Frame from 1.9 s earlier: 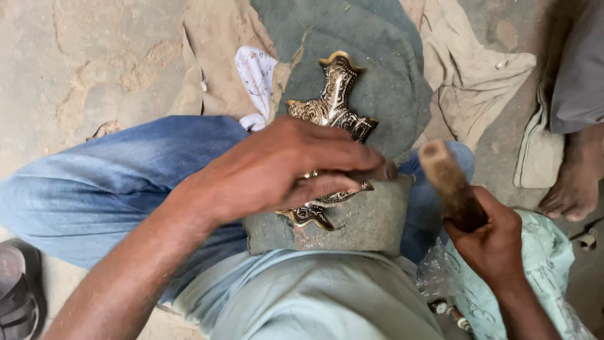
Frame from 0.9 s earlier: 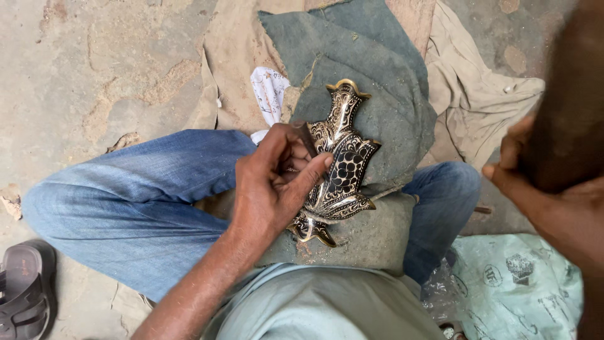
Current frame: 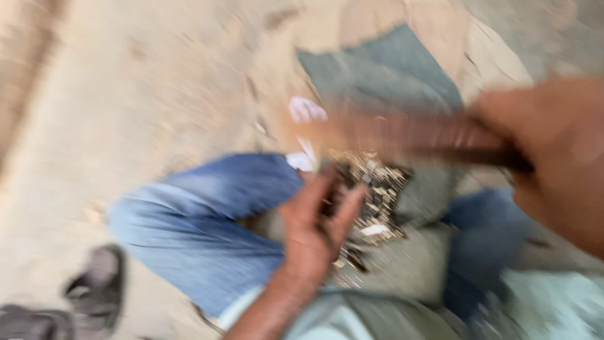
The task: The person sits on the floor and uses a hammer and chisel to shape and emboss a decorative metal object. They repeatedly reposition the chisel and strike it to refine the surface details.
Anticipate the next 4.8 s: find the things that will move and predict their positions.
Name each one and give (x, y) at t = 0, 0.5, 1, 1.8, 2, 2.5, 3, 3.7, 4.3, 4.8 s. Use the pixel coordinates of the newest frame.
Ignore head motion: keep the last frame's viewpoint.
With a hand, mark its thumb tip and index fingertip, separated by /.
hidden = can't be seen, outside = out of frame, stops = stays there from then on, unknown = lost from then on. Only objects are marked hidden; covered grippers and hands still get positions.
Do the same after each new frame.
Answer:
wooden mallet stick: (415, 139) (384, 170) (466, 159) (527, 112) (423, 195) (506, 241) (514, 213) (469, 211) (521, 213) (477, 242)
small metal chisel: (340, 177) (326, 203) (326, 210) (318, 217) (324, 234) (326, 200) (396, 195) (398, 188) (402, 197) (403, 205)
left hand: (361, 192)/(342, 172) (340, 222)/(323, 200) (338, 228)/(323, 205) (328, 230)/(317, 207) (336, 247)/(323, 225) (337, 217)/(331, 197) (391, 213)/(403, 189) (394, 202)/(409, 178) (395, 211)/(412, 191) (395, 218)/(412, 200)
right hand: (501, 156)/(469, 119) (460, 194)/(437, 161) (420, 181)/(428, 151) (440, 181)/(456, 161) (474, 249)/(475, 226) (408, 253)/(434, 243) (451, 258)/(466, 238) (473, 245)/(487, 231) (461, 247)/(475, 233) (464, 264)/(477, 258)

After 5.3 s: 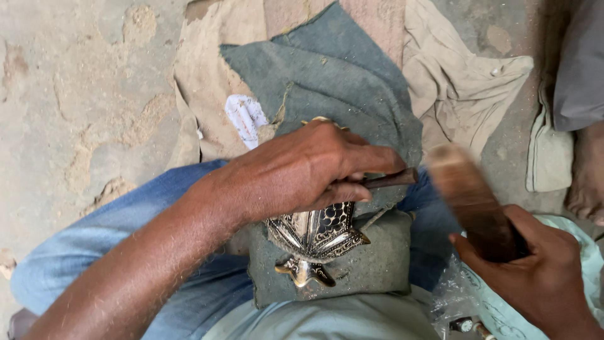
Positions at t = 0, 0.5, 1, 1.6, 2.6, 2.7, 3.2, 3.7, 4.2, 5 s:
wooden mallet stick: (475, 206) (519, 210) (551, 233) (522, 230) outside outside (602, 181) (519, 158) (584, 195) (472, 152)
small metal chisel: (385, 180) (390, 188) (389, 193) (394, 195) (413, 185) (422, 193) (403, 190) (418, 194) (419, 202) (394, 226)
engraved black and brass figurine: (316, 210) (316, 210) (316, 210) (316, 210) (316, 210) (316, 210) (316, 210) (316, 210) (316, 210) (354, 239)
left hand: (378, 203)/(409, 169) (378, 211)/(413, 181) (378, 212)/(417, 183) (374, 212)/(410, 183) (409, 207)/(410, 184) (418, 213)/(424, 191) (407, 217)/(398, 197) (415, 218)/(421, 188) (416, 223)/(425, 194) (402, 241)/(392, 214)
right hand: (461, 246)/(476, 225) (465, 248)/(488, 230) (463, 245)/(482, 232) (457, 250)/(483, 233) (551, 207)/(579, 187) (547, 213)/(565, 205) (532, 215)/(553, 214) (528, 215)/(534, 190) (517, 223)/(540, 205) (546, 204)/(545, 188)

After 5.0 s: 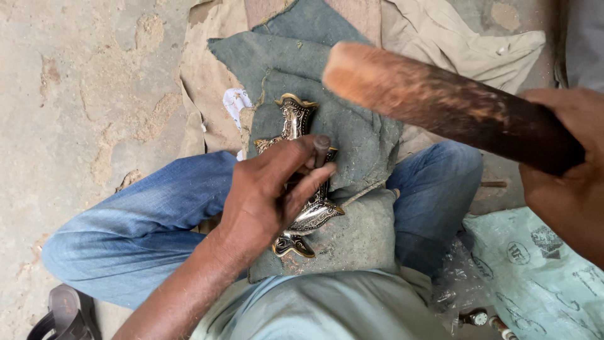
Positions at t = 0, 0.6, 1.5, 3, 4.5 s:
wooden mallet stick: (453, 106) (441, 61) (460, 72) (539, 64) (390, 118)
small metal chisel: (319, 155) (288, 134) (283, 133) (285, 131) (272, 138)
engraved black and brass figurine: (302, 184) (295, 180) (288, 183) (283, 181) (278, 175)
left hand: (329, 171)/(316, 142) (297, 160)/(287, 120) (289, 157)/(279, 119) (291, 161)/(283, 124) (279, 158)/(276, 116)
right hand: (534, 155)/(534, 138) (467, 146)/(458, 128) (461, 142)/(459, 106) (475, 128)/(478, 109) (444, 154)/(439, 121)

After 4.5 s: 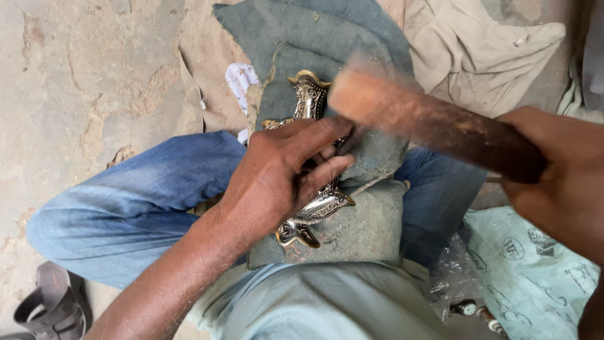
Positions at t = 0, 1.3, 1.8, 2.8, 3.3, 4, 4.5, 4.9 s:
wooden mallet stick: (439, 125) (463, 121) (556, 109) (479, 145) (501, 267) (407, 201) (518, 179) (453, 119)
small metal chisel: (345, 144) (354, 140) (350, 146) (338, 149) (171, 128) (235, 182) (236, 197) (245, 99)
engraved black and brass figurine: (310, 170) (310, 168) (309, 166) (303, 168) (298, 161) stops
left hand: (351, 163)/(352, 123) (355, 168)/(361, 125) (348, 169)/(355, 129) (331, 173)/(349, 132) (191, 148)/(180, 134) (247, 199)/(259, 195) (255, 206)/(264, 197) (265, 120)/(264, 98)
right hand: (491, 163)/(491, 132) (504, 173)/(505, 142) (499, 172)/(508, 157) (492, 192)/(512, 179) (410, 246)/(449, 228) (358, 194)/(356, 190) (372, 230)/(388, 212) (379, 214)/(396, 180)

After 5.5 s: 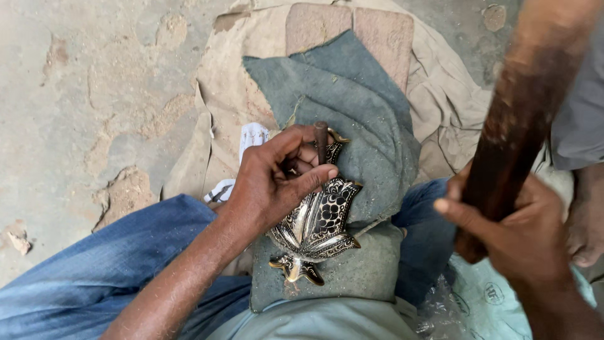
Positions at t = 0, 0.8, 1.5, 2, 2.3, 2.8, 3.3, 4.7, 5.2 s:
wooden mallet stick: (517, 123) (514, 222) (429, 200) (521, 155) (477, 121) (432, 148) (516, 122) (518, 146) (519, 197)
small metal chisel: (321, 146) (382, 179) (379, 186) (343, 169) (342, 162) (343, 166) (340, 165) (347, 171) (354, 161)
left hand: (332, 175)/(328, 143) (372, 195)/(402, 178) (371, 194)/(397, 178) (345, 191)/(343, 155) (347, 189)/(343, 147) (343, 192)/(344, 151) (337, 189)/(346, 154) (340, 192)/(357, 160) (348, 185)/(356, 156)
right hand: (438, 206)/(455, 177) (440, 236)/(456, 228) (420, 234)/(435, 218) (468, 201)/(482, 171) (480, 174)/(487, 156) (474, 186)/(470, 159) (492, 175)/(492, 161) (470, 205)/(473, 187) (470, 204)/(491, 187)

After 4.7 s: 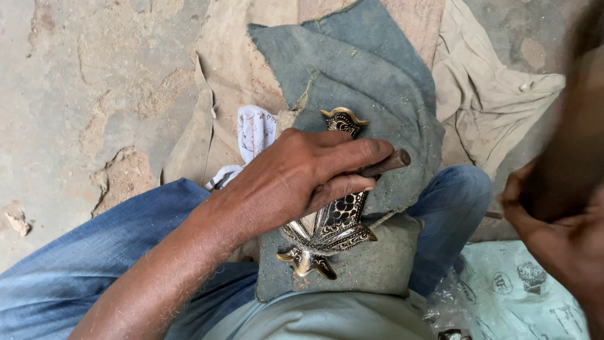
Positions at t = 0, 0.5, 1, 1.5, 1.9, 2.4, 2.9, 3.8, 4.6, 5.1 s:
wooden mallet stick: (571, 137) (566, 195) (565, 153) (567, 187) (559, 198) (565, 194) (482, 171) (493, 169) (466, 76) (530, 75)
small metal chisel: (382, 165) (389, 154) (393, 158) (394, 164) (395, 161) (394, 163) (391, 170) (364, 130) (360, 135) (360, 135)
left hand: (373, 190)/(394, 153) (381, 181)/(390, 148) (386, 184)/(398, 146) (386, 189)/(405, 150) (381, 191)/(396, 159) (385, 192)/(404, 154) (382, 194)/(402, 157) (367, 165)/(361, 134) stops
right hand: (506, 201)/(511, 181) (506, 200)/(533, 182) (492, 175)/(509, 154) (502, 196)/(528, 171) (523, 188)/(574, 165) (510, 192)/(544, 171) (497, 200)/(503, 182) (463, 206)/(477, 178) (516, 144)/(512, 81) (491, 139)/(480, 69)

